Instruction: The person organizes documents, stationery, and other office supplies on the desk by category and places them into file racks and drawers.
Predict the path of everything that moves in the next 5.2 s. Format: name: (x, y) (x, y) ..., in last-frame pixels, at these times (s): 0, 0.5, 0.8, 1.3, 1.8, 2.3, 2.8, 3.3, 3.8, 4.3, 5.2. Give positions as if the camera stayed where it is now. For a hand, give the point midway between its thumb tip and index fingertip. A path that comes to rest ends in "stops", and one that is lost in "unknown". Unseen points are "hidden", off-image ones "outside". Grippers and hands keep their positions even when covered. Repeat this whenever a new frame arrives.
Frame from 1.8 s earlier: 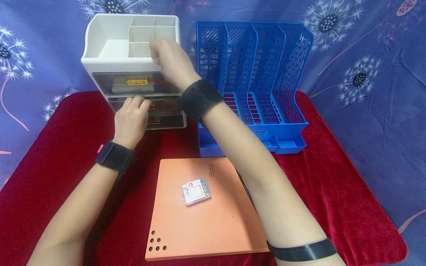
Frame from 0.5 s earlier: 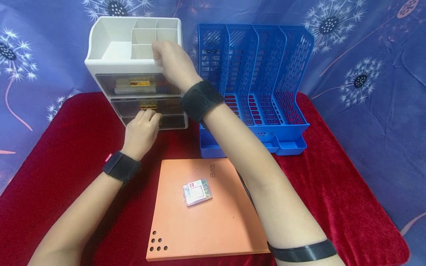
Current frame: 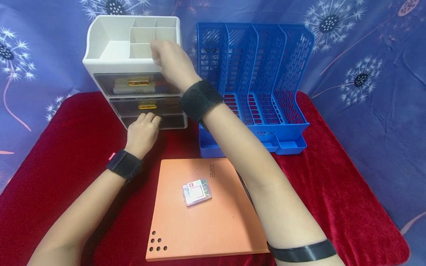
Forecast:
translucent bottom drawer with gold handle: (162, 122) (163, 122) (163, 121) (163, 121) (163, 123) (160, 125) (155, 130) (152, 134) (150, 139) stops
left hand: (159, 121) (159, 121) (158, 120) (158, 120) (159, 122) (159, 127) (159, 135) (157, 142) (155, 149) (155, 153) (190, 174)

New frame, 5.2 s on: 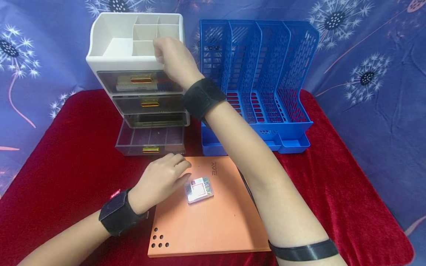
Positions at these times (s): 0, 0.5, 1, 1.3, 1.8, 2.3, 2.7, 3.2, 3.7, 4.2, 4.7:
small clear box of paper clips: (199, 190) (203, 189) (203, 189) (203, 189) (196, 178) (180, 158) (167, 145) (153, 131) (149, 127) (151, 130) (153, 133)
left hand: (192, 172) (206, 191) (207, 192) (207, 191) (201, 180) (187, 160) (170, 145) (155, 132) (150, 127) (152, 130) (153, 134)

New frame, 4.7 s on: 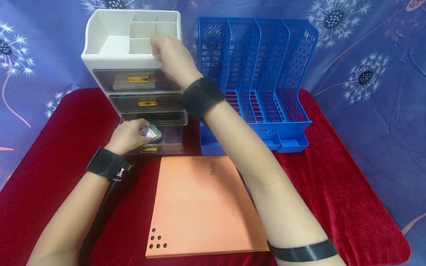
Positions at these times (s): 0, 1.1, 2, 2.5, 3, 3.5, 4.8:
translucent bottom drawer with gold handle: (157, 142) (157, 142) (152, 140) (152, 140) (152, 137) (153, 132) (162, 123)
left hand: (151, 133) (151, 136) (155, 151) (153, 151) (154, 146) (157, 140) (159, 125)

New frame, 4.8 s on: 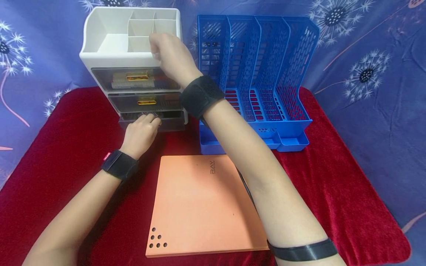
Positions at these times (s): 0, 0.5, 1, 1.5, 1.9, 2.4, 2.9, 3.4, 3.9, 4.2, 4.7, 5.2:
translucent bottom drawer with gold handle: (161, 122) (162, 120) (161, 120) (151, 122) stops
orange folder: (205, 202) (205, 202) (205, 202) (205, 202) (205, 202) (205, 202) (205, 202) (205, 202) (205, 202) (210, 203) (211, 201) (210, 192)
left hand: (158, 124) (160, 122) (157, 123) (149, 136) (146, 152) (148, 165) (152, 180) (153, 193) (156, 191) (158, 193) (163, 187) (157, 180)
right hand: (159, 55) (160, 55) (162, 55) (162, 54) (157, 49) (201, 69) (251, 152) (275, 184) (274, 181) (275, 180) (274, 179) (270, 175)

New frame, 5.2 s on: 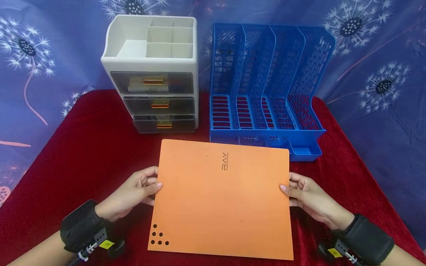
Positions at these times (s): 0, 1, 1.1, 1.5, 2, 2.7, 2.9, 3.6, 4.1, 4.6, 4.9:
orange folder: (223, 198) (220, 132) (219, 117) (201, 69) (183, 62) (172, 61) (167, 60) (205, 106) (206, 110) (207, 116) (208, 108)
left hand: (169, 183) (128, 126) (111, 121) (103, 117) (164, 138) (146, 129) (140, 125) (148, 133) (152, 136) (151, 141) (151, 137)
right hand: (283, 183) (308, 139) (314, 134) (306, 119) (285, 119) (272, 120) (288, 114) (274, 127) (271, 123) (272, 121) (273, 115)

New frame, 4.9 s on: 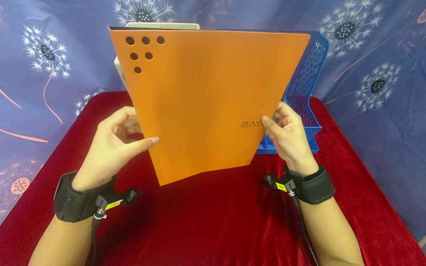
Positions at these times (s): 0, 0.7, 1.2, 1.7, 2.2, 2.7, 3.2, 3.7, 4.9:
orange folder: (206, 102) (169, 62) (153, 51) (177, 50) (195, 58) (208, 66) (216, 68) (218, 70) (215, 71)
left hand: (157, 129) (146, 108) (154, 94) (185, 87) (203, 89) (215, 96) (223, 96) (225, 99) (222, 100)
right hand: (267, 112) (267, 121) (249, 139) (247, 146) (250, 151) (254, 153) (254, 154) (249, 155) (247, 155)

